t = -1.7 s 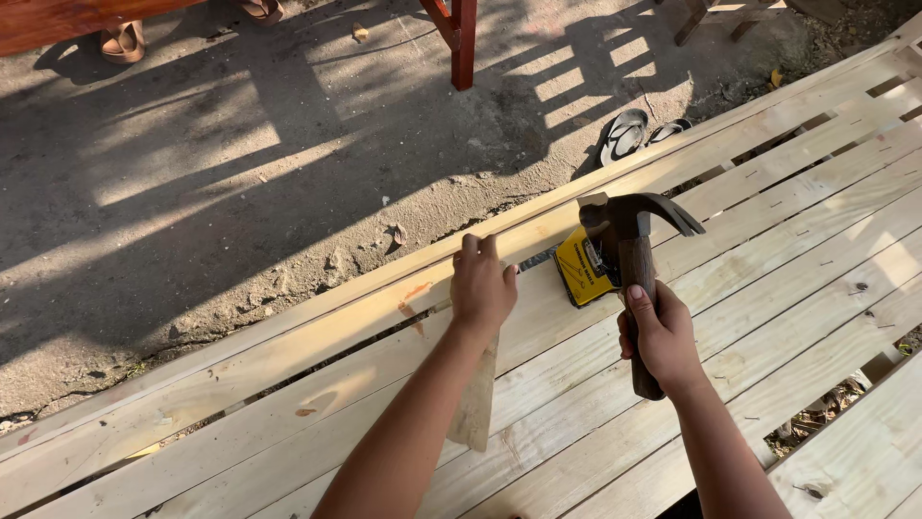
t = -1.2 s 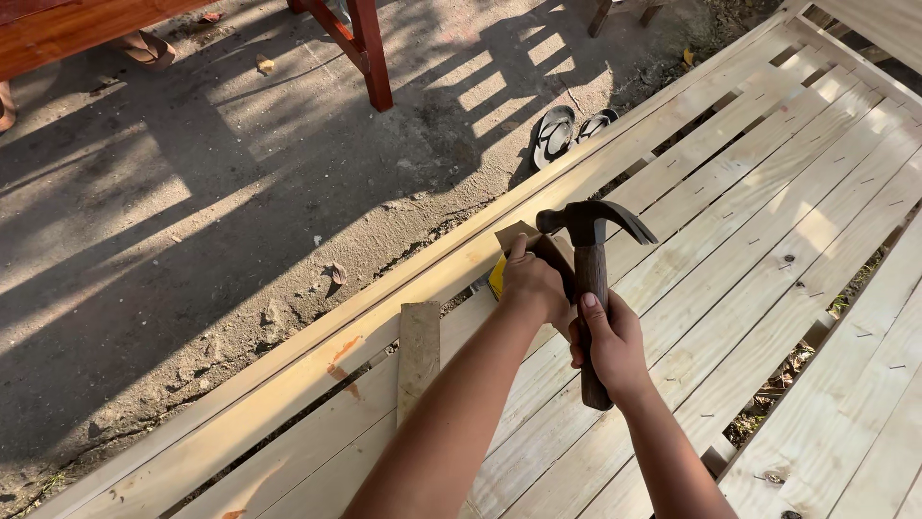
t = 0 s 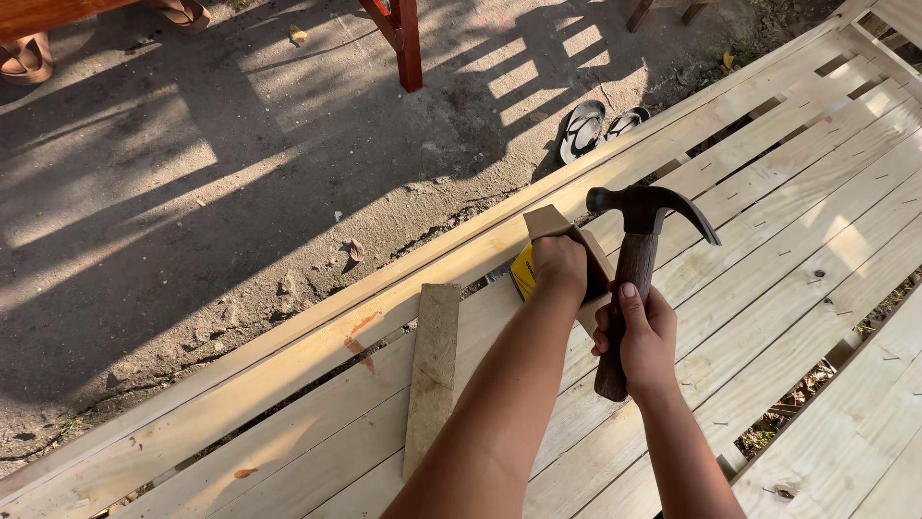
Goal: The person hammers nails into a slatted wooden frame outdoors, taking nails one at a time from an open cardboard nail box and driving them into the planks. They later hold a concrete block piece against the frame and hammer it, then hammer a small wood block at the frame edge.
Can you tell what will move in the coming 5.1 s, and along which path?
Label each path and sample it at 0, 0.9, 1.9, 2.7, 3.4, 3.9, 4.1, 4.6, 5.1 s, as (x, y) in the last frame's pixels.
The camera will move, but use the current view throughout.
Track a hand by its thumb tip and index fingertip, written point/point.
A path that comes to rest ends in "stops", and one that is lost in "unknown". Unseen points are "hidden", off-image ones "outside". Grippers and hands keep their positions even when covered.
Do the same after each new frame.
claw hammer with wooden handle: (635, 264) (532, 239) (325, 343) (303, 376) (312, 381) (308, 383) (306, 385) (245, 426) (256, 399)
small steel nail: hidden (493, 275) hidden (163, 441) (201, 421) (207, 415) (209, 415) (216, 411) (216, 407)
left hand: (568, 277)/(567, 263) (491, 279)/(482, 259) (251, 416)/(217, 401) (162, 441)/(157, 437) (194, 423)/(196, 424) (199, 419)/(202, 422) (203, 414)/(199, 419) (215, 414)/(213, 420) (189, 481)/(168, 459)
right hand: (629, 283)/(610, 292) (503, 289)/(514, 277) (334, 387)/(342, 371) (297, 424)/(304, 410) (298, 429)/(310, 418) (294, 429)/(307, 419) (292, 429)/(304, 418) (248, 470)/(274, 445) (251, 457)/(273, 425)

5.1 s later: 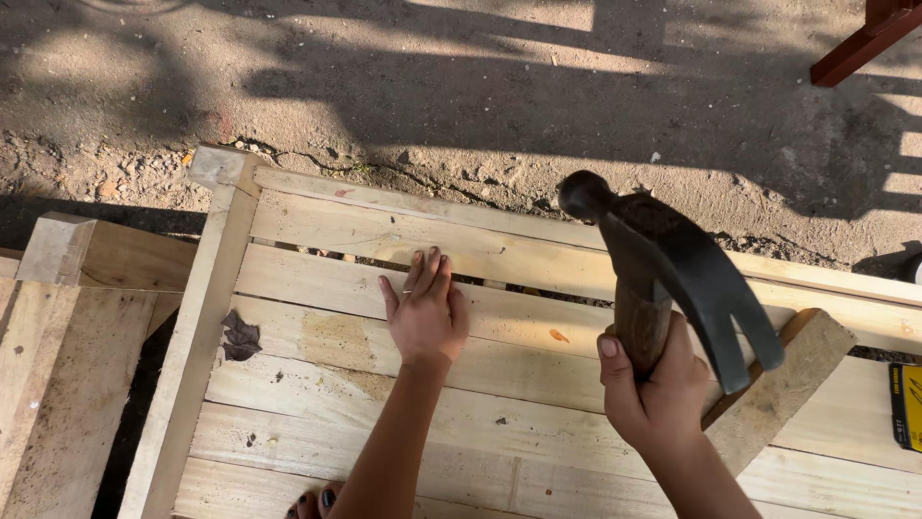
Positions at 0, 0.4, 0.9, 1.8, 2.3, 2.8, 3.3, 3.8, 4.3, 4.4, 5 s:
claw hammer with wooden handle: (644, 296) (678, 252) (636, 268) (516, 263) (895, 304) outside outside outside (778, 146) (622, 159) (434, 271)
small steel nail: hidden hidden hidden hidden hidden hidden hidden hidden (736, 189) (601, 188) (315, 235)
left hand: (453, 289)/(447, 259) (459, 293)/(448, 259) (457, 290)/(448, 254) (386, 306)/(380, 264) (757, 283)/(778, 267) (891, 415)/(883, 395) outside outside (739, 196)/(740, 183) (603, 187)/(596, 167) (343, 248)/(326, 234)
right hand: (610, 340)/(629, 327) (629, 305)/(645, 308) (606, 310)/(621, 300) (526, 295)/(545, 289) (864, 325)/(852, 343) outside outside outside (747, 214)/(757, 200) (613, 222)/(620, 214) (422, 307)/(431, 306)

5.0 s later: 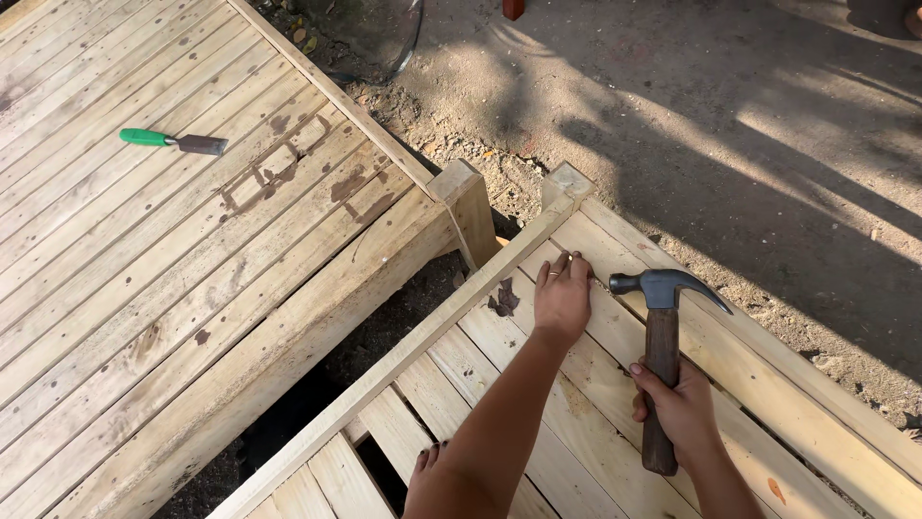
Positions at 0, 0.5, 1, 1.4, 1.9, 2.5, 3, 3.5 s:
claw hammer with wooden handle: (661, 346) (666, 358) (666, 361) (665, 362) (663, 360) (610, 273) (598, 272) (631, 272)
small steel nail: (572, 258) (572, 261) (562, 230) (563, 230) (565, 230) (572, 233) stops
left hand: (587, 280)/(580, 262) (575, 261)/(574, 258) (564, 232)/(566, 229) (562, 230)/(563, 236) (566, 232)/(567, 235) (571, 240)/(569, 235) (562, 231)/(568, 231) (570, 236)/(570, 221)
right hand: (631, 367)/(638, 372) (635, 374)/(643, 380) (632, 377)/(642, 384) (631, 378)/(642, 386) (631, 375)/(642, 384) (598, 304)/(617, 304) (589, 311)/(608, 309) (612, 302)/(631, 304)

